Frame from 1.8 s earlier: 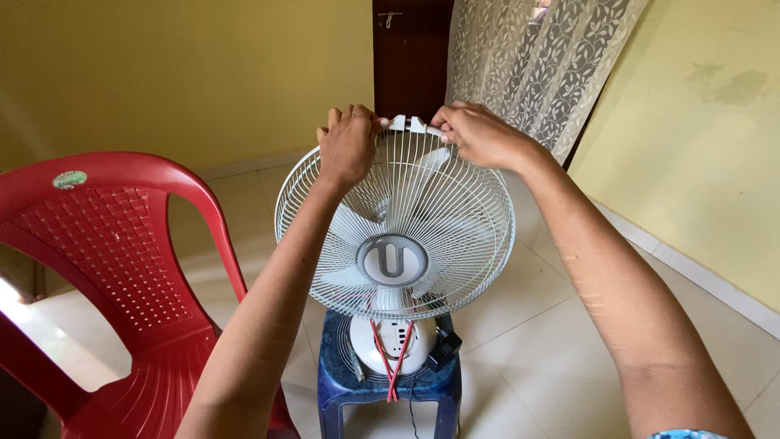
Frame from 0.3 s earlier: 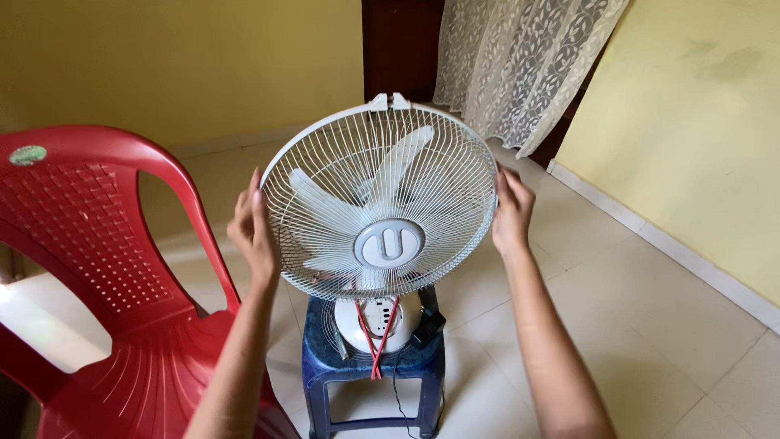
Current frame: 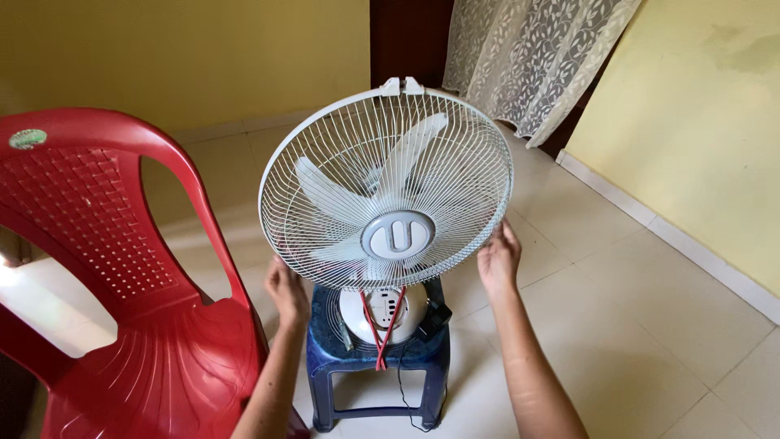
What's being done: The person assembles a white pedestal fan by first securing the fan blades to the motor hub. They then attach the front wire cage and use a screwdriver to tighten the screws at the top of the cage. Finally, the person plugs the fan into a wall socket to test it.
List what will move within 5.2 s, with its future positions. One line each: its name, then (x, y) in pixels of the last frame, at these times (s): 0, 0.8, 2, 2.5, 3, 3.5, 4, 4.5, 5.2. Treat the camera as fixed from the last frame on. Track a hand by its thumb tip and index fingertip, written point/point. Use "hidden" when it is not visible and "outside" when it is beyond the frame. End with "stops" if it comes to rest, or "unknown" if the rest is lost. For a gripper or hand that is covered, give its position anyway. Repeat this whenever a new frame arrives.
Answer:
clear-handled screwdriver: (342, 332) (342, 332) (342, 332) (342, 332) (342, 332) (342, 332) (346, 323) (440, 219) (429, 100)
left hand: (277, 255)/(295, 256) (305, 267)/(319, 258) (250, 185)/(267, 180) (253, 166)/(264, 160) (367, 76)/(374, 76) (389, 153)/(373, 80) (392, 153)/(370, 79) (388, 157)/(373, 69) (362, 155)/(360, 91)
right hand: (494, 228)/(495, 212) (471, 254)/(469, 241) (473, 267)/(474, 243) (502, 234)/(496, 235) (508, 229)/(512, 208) (474, 225)/(520, 194) (346, 336)/(351, 322) (438, 251)/(432, 241) (472, 119)/(456, 101)

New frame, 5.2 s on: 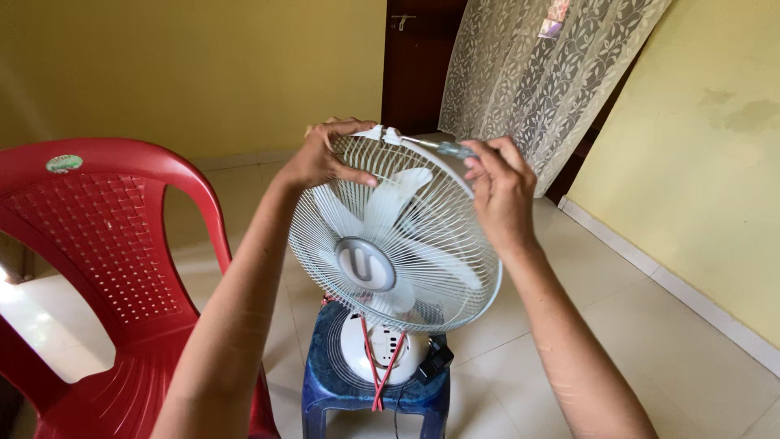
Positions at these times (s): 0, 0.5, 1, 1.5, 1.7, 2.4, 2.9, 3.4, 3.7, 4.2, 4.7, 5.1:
clear-handled screwdriver: (444, 148) (436, 142) (436, 143) (435, 140) (434, 140) (430, 140) (430, 143) (421, 142) (427, 146) (426, 141) (417, 142) (417, 139)
left hand: (373, 189)/(374, 130) (349, 165)/(366, 121) stops
right hand: (478, 160)/(463, 143) (449, 162)/(445, 143) (444, 158)/(437, 136) (439, 158)/(435, 134) (442, 159)/(434, 134) (430, 150)/(434, 136) (428, 148)/(437, 144) (427, 143)/(436, 149) (426, 152)/(436, 152) (430, 141)/(443, 154) (421, 141)/(434, 151) (422, 142)/(436, 147)

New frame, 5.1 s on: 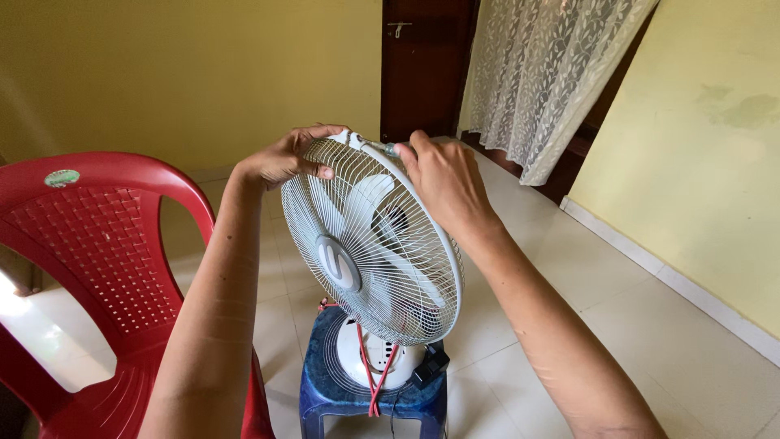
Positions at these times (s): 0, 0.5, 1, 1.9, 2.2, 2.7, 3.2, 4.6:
clear-handled screwdriver: (390, 149) (397, 151) (396, 152) (408, 143) (419, 147) (419, 153) (419, 139) (427, 144)
left hand: (335, 176)/(347, 133) (337, 178)/(348, 134) (337, 177)/(350, 133) (345, 180)/(349, 130) (355, 184)/(350, 129) (362, 187)/(352, 133) (363, 190)/(351, 134) (370, 193)/(353, 137)
right hand: (400, 152)/(414, 156) (397, 161)/(419, 153) (402, 157)/(415, 152) (410, 149)/(426, 144) (422, 156)/(438, 146) (429, 158)/(443, 166) (433, 137)/(442, 142) (442, 153)/(444, 142)

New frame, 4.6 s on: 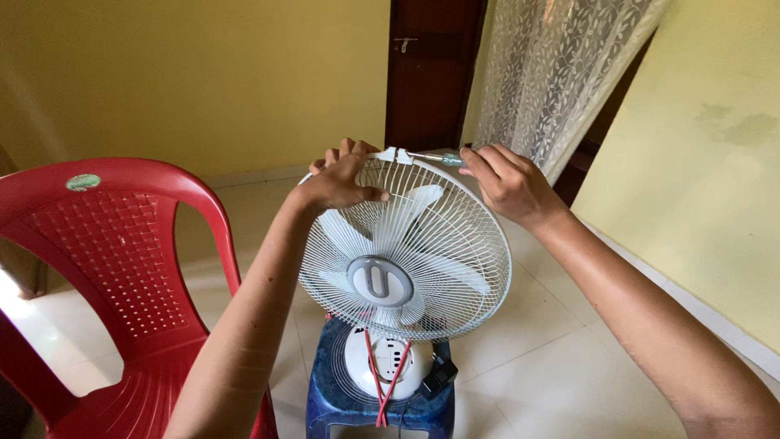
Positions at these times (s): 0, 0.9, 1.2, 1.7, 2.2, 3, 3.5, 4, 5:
clear-handled screwdriver: (448, 160) (450, 159) (448, 150) (453, 156) (449, 163) (453, 164) (453, 161) (457, 154) (458, 146)
right hand: (464, 168)/(466, 158) (457, 169)/(464, 161) (468, 155)/(462, 145) (471, 164)/(472, 155) (456, 170)/(465, 160) (462, 170)/(473, 169) (464, 163)/(462, 173) (462, 157)/(467, 160) (464, 157)/(466, 160)

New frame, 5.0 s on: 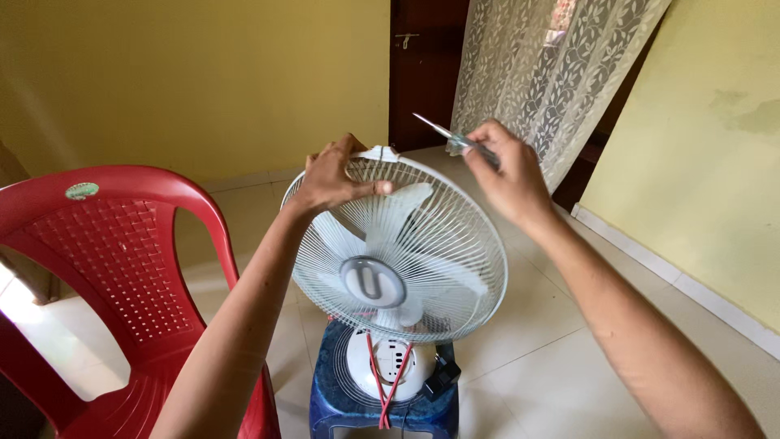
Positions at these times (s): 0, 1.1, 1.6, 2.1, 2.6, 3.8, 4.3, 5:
clear-handled screwdriver: (457, 139) (406, 161) (409, 163) (409, 162) (404, 152) (419, 157) (488, 170) (530, 308)
left hand: (391, 194)/(363, 141) (344, 140)/(337, 158) (344, 139)/(337, 158) (343, 140)/(342, 157) (342, 141)/(349, 155) (353, 143)/(358, 155) (368, 146)/(367, 149) (288, 280)/(309, 270)
right hand: (464, 150)/(465, 153) (422, 168)/(414, 150) (420, 172)/(416, 156) (427, 170)/(416, 152) (420, 145)/(422, 167) (425, 158)/(431, 167) (478, 184)/(486, 184) (498, 308)/(506, 315)

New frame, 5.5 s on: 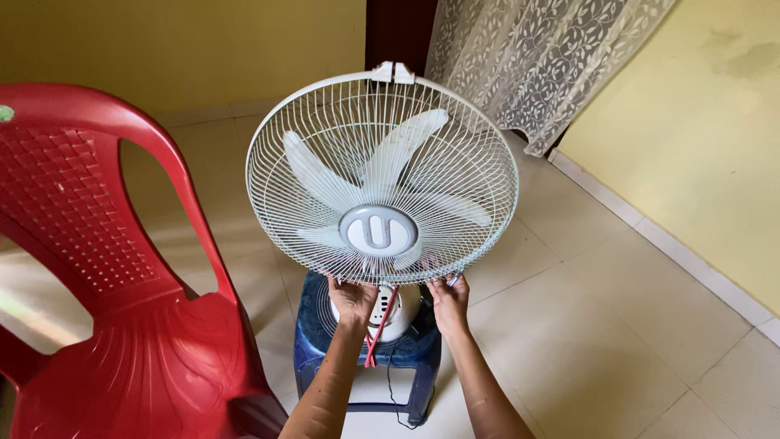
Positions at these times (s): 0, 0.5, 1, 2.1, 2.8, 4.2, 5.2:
clear-handled screwdriver: (455, 279) (498, 256) (511, 233) (421, 78) (421, 77) (425, 74) (413, 68)
left hand: (329, 264)/(349, 249) (256, 239)/(292, 217) (238, 154)/(266, 146) (347, 67)/(342, 78) (348, 66)/(343, 77) (355, 74)/(346, 72) (367, 82)/(346, 89)
right hand: (435, 278)/(440, 264) (481, 260)/(484, 258) (499, 240)/(497, 234) (433, 85)/(426, 62) (435, 82)/(427, 61) (441, 81)/(430, 63) (421, 81)/(418, 60)

